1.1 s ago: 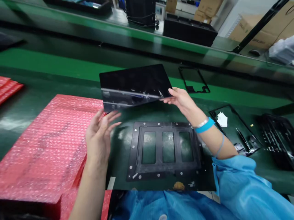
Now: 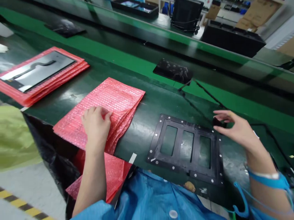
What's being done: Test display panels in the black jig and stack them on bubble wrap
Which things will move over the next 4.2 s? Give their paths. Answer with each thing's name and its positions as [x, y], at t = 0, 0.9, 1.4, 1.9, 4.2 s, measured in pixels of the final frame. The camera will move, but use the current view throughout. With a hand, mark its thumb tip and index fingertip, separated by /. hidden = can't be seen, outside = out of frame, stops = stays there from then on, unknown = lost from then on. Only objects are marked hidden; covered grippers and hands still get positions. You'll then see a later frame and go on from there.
black display panel: hidden [102, 114] [106, 112] hidden [236, 113]
thin black plastic frame: [202, 104] [188, 147] stops
pink bubble wrap bag: [100, 113] [104, 178] [103, 172] stops
left hand: [110, 114]/[108, 114] [97, 144]/[97, 147] [93, 112]/[88, 111] unknown
right hand: [214, 125]/[214, 114] [209, 171]/[202, 162] [214, 166]/[208, 158] [209, 158]/[204, 154] [258, 150]/[245, 136]

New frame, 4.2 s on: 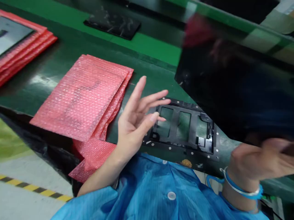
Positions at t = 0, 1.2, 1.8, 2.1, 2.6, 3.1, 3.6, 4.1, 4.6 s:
black display panel: [239, 86] [193, 130] [188, 129] [187, 128] [183, 126] [181, 124] [185, 124] [195, 124] [179, 99]
left hand: [161, 114]/[146, 79] [157, 133]/[158, 113] [157, 133]/[160, 120] [157, 132]/[160, 120] [168, 135]/[169, 121] [207, 162]/[210, 148] [194, 117]/[193, 105] [181, 101]/[181, 95] [150, 78]/[149, 85]
right hand: [263, 123]/[248, 110] [213, 125]/[217, 122] [210, 122]/[214, 120] [209, 122]/[214, 120] [214, 116]/[218, 125] [207, 113]/[221, 117] [215, 109]/[221, 117] [231, 107]/[220, 120] [220, 116]/[213, 118]

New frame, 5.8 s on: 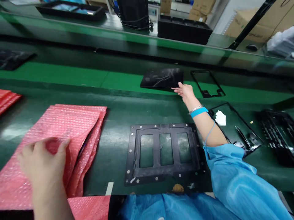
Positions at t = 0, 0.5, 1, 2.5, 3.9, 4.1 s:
black display panel: [162, 79] [110, 77] stops
black display panel: hidden [59, 154] [59, 154] [127, 160] [147, 149] [184, 109]
thin black plastic frame: [208, 84] [203, 84] [167, 124] [175, 155] stops
pink bubble wrap bag: [53, 150] outside outside stops
left hand: [69, 134]/[55, 142] outside outside [113, 166]/[102, 157] [135, 151]/[133, 147] [133, 165]/[132, 134]
right hand: [178, 82]/[177, 86] [198, 93]/[202, 88] [188, 140]/[184, 131] [170, 155]/[165, 150] [175, 170]/[164, 167] [206, 149]/[199, 139]

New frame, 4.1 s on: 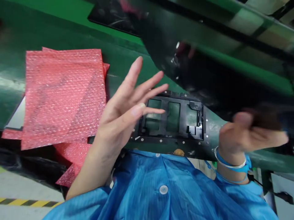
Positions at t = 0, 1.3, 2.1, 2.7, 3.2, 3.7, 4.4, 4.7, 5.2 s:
black display panel: [216, 61] [190, 118] [185, 118] [186, 119] [186, 119] [183, 119] [166, 118] [165, 117] [169, 116]
left hand: [150, 105]/[150, 68] [142, 127]/[140, 103] [144, 127]/[142, 105] [145, 126]/[146, 108] [146, 125]/[149, 113] [145, 125]/[149, 112] [196, 146]/[200, 134] [192, 129]/[195, 119] [179, 96]/[179, 90]
right hand: [235, 109]/[231, 96] [207, 114]/[211, 109] [200, 114]/[204, 109] stops

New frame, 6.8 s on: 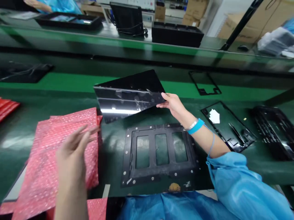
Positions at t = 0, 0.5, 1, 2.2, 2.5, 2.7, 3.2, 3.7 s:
black display panel: [131, 96] [117, 106] stops
black display panel: [15, 186] [15, 186] [15, 186] [68, 154] [69, 155] [71, 154] [75, 156] [72, 158]
thin black plastic frame: [205, 83] [200, 82] [183, 86] [158, 155] stops
pink bubble wrap bag: [60, 159] [59, 193] outside stops
right hand: [159, 91]/[161, 97] [186, 87]/[189, 83] [186, 96]/[188, 90] [183, 167]/[177, 157] [180, 164]/[174, 157] [179, 163]/[174, 156] [175, 160]/[170, 156] [176, 155]/[170, 153]

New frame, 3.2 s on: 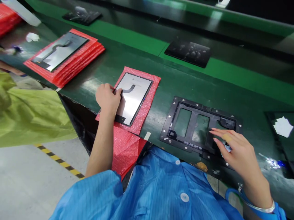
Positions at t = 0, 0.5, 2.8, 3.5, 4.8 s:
black display panel: [130, 98] [131, 97] [259, 102] [215, 133] [206, 130]
left hand: [120, 89]/[115, 90] [122, 87]/[116, 84] [177, 108]/[179, 89] [176, 133]/[176, 112] [174, 129]/[179, 120]
right hand: [216, 140]/[210, 134] [219, 136]/[212, 131] [286, 135]/[277, 131] [236, 133]/[240, 132] [230, 126]/[245, 141]

